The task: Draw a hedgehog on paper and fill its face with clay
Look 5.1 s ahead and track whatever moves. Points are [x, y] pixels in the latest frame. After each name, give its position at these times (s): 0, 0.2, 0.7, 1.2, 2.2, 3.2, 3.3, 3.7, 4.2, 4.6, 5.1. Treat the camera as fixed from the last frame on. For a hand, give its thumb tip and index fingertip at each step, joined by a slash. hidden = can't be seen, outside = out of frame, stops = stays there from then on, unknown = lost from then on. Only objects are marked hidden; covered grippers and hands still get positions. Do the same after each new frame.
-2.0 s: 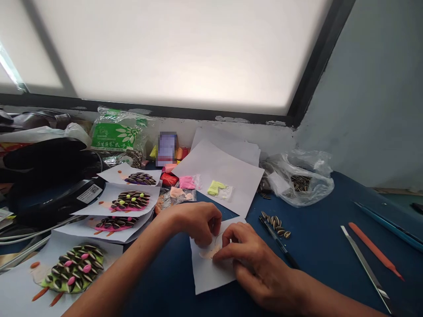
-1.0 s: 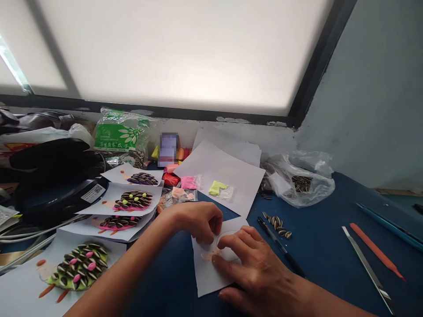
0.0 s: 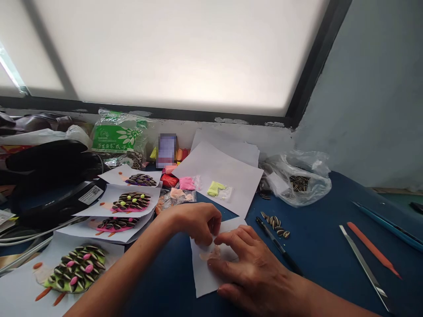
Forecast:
right hand: [219, 290]/[211, 266] [217, 297]/[209, 271] [216, 288]/[210, 268] [219, 282]/[210, 261] [227, 264]/[216, 259] [229, 258]/[223, 258] [227, 262]/[220, 260] [228, 257]/[221, 254] [226, 260]/[222, 259] [227, 260]/[218, 254] [223, 272]/[213, 259]

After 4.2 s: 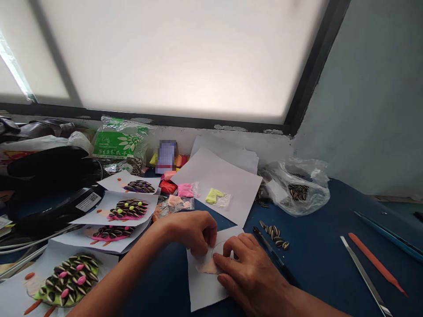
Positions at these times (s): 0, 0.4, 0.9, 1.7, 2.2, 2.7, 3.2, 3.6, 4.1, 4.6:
right hand: [221, 273]/[217, 271] [223, 272]/[214, 266] [218, 285]/[209, 271] [216, 299]/[209, 281] [218, 288]/[211, 274] [217, 288]/[210, 273] [215, 290]/[204, 264] [214, 301]/[204, 274] [225, 274]/[203, 262] [219, 284]/[198, 274]

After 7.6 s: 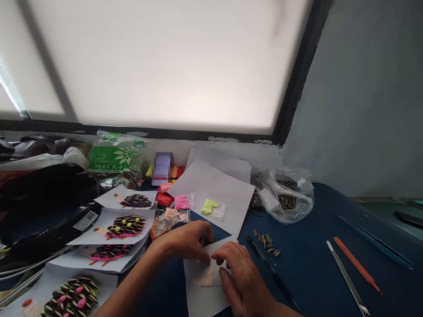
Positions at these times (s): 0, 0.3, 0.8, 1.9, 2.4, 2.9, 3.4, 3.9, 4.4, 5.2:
small white paper with hedgehog outline and peach clay face: [213, 276] [214, 274] [211, 256] stops
left hand: [207, 263]/[210, 243] [207, 257]/[205, 253] [190, 250]/[189, 249] [211, 223]/[216, 228] [210, 223]/[216, 227] [208, 223]/[214, 226] [203, 228]/[210, 231] [205, 228]/[211, 236] [204, 230]/[211, 236] [202, 231]/[211, 236]
right hand: [226, 270]/[214, 266] [231, 263]/[218, 257] [229, 263]/[216, 258] [228, 268]/[211, 259] [223, 270]/[208, 263] [225, 260]/[207, 256] [224, 271]/[208, 264] [221, 263]/[210, 265] [221, 267]/[209, 265] [223, 260]/[210, 261]

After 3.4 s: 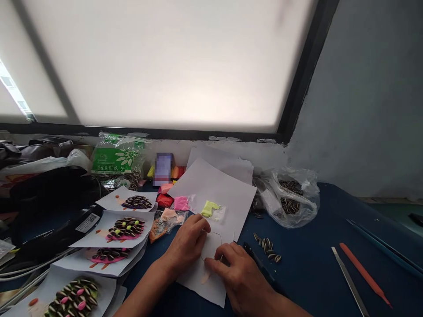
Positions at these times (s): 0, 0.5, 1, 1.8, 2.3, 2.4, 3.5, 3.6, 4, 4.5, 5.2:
right hand: [222, 275]/[206, 267] [219, 267]/[208, 268] [219, 271]/[207, 268] [221, 264]/[208, 265] [222, 267]/[207, 263] [222, 266]/[207, 263] [219, 270]/[205, 261] [218, 272]/[205, 261] [222, 266]/[207, 261] stops

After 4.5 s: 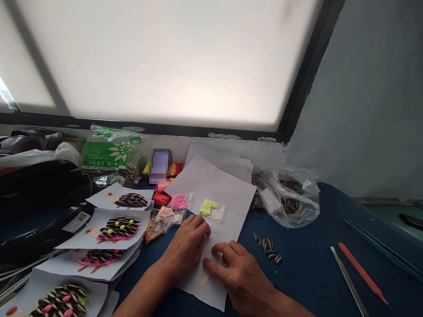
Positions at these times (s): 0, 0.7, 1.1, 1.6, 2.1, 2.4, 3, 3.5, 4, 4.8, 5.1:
small white paper with hedgehog outline and peach clay face: [205, 263] [205, 263] [205, 263] [205, 263] [205, 263] [205, 264] [207, 263] [206, 264] [201, 271] [207, 286] [207, 287]
left hand: [201, 233]/[209, 239] [201, 233]/[209, 240] [201, 234]/[209, 240] [200, 234]/[209, 239] [201, 233]/[208, 237] [193, 229]/[197, 231] [194, 237]/[193, 236] [195, 238]/[195, 236] [199, 247]/[198, 242] [209, 256]/[210, 253] [199, 263]/[214, 262]
right hand: [218, 271]/[205, 265] [221, 270]/[208, 266] [220, 270]/[206, 265] [224, 270]/[207, 259] [228, 269]/[207, 253] [228, 266]/[208, 247] [239, 247]/[224, 240] [240, 248]/[227, 236] [231, 267]/[220, 266] [222, 284]/[206, 278] [221, 277]/[203, 279]

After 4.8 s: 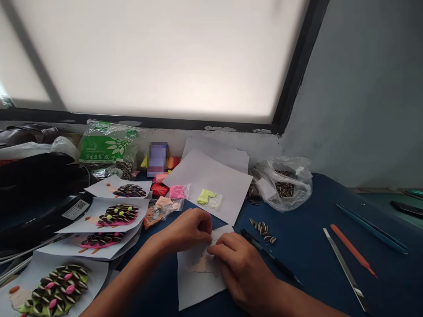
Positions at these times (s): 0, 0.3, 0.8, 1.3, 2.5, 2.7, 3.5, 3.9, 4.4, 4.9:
left hand: [208, 239]/[208, 237] [198, 245]/[212, 244] [194, 285]/[210, 244] [192, 287]/[209, 245] [192, 287]/[209, 245] [192, 285]/[210, 244] [206, 236]/[209, 239] [215, 220]/[209, 227] stops
right hand: [221, 262]/[205, 258] [220, 257]/[202, 259] [221, 263]/[199, 270] [221, 264]/[198, 268] [219, 260]/[200, 264] [222, 261]/[200, 263] [223, 269]/[206, 269] [215, 282]/[198, 277] [208, 285]/[197, 279] [205, 288]/[195, 274]

